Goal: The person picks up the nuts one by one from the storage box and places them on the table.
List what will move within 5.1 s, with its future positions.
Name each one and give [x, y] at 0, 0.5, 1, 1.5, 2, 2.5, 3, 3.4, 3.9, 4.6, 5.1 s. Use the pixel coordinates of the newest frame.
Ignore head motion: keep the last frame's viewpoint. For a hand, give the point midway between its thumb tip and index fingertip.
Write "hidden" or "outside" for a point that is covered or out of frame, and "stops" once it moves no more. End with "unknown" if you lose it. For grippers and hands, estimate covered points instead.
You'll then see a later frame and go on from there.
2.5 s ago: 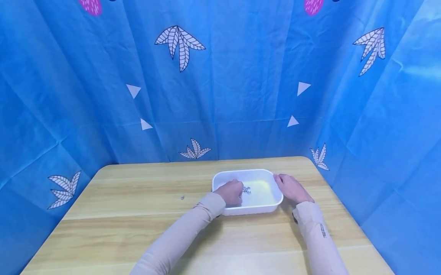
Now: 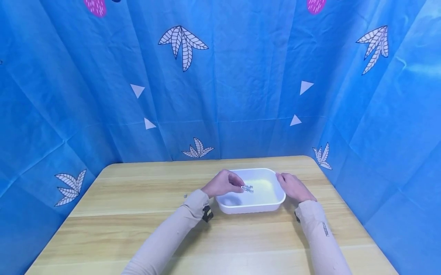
small silver metal nut: [243, 187] [236, 184] [231, 182] [224, 181] [216, 182] [207, 183] [203, 185] [197, 188] stops
left hand: [241, 190] [235, 186] [230, 184] [222, 183] [214, 183] [208, 184] [202, 186] [195, 189] stops

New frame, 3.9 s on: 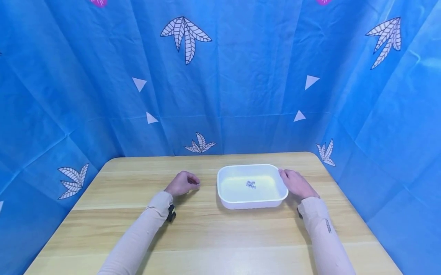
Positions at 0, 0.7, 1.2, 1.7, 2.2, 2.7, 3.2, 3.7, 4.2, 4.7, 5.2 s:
left hand: [196, 186] [194, 187] [195, 186] [194, 185] [194, 185] [193, 186] [189, 180] [187, 161] [196, 161] [193, 182] [192, 188]

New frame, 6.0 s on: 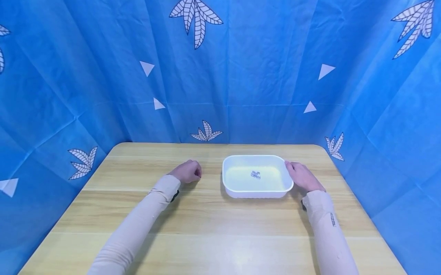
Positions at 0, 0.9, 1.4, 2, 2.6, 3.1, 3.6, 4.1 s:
left hand: [196, 180] [229, 157] [243, 166] [246, 174] [248, 177] [248, 179] [250, 179] [250, 182]

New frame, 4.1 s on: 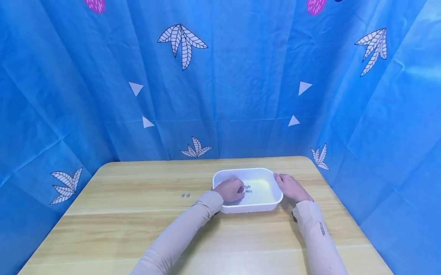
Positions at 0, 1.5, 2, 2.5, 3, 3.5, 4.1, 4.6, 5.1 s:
small silver metal nut: hidden [235, 188] [234, 184] [227, 180] [217, 176] [208, 177] [198, 185] [193, 190] [193, 193]
left hand: [240, 195] [234, 190] [232, 186] [225, 181] [216, 177] [206, 178] [196, 187] [192, 192] [191, 195]

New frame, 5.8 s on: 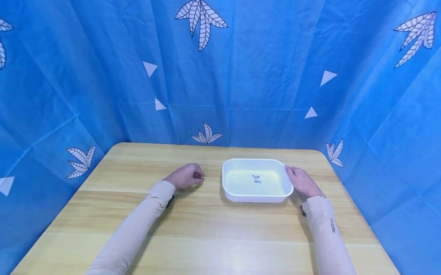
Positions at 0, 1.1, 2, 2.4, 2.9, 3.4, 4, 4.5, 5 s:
left hand: [201, 180] [238, 169] [249, 180] [255, 182] [256, 185] [256, 186] [251, 189] stops

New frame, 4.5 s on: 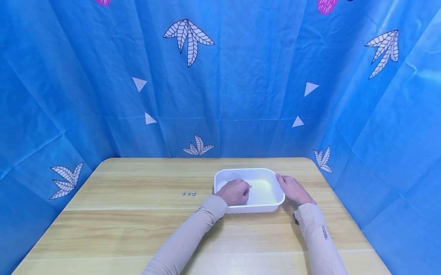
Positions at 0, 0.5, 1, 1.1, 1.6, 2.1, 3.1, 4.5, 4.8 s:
small silver metal nut: hidden hidden hidden hidden hidden [248, 189] [223, 178] [200, 189] [200, 192]
left hand: [242, 197] [240, 198] [241, 197] [241, 197] [244, 197] [248, 192] [222, 179] [198, 190] [197, 193]

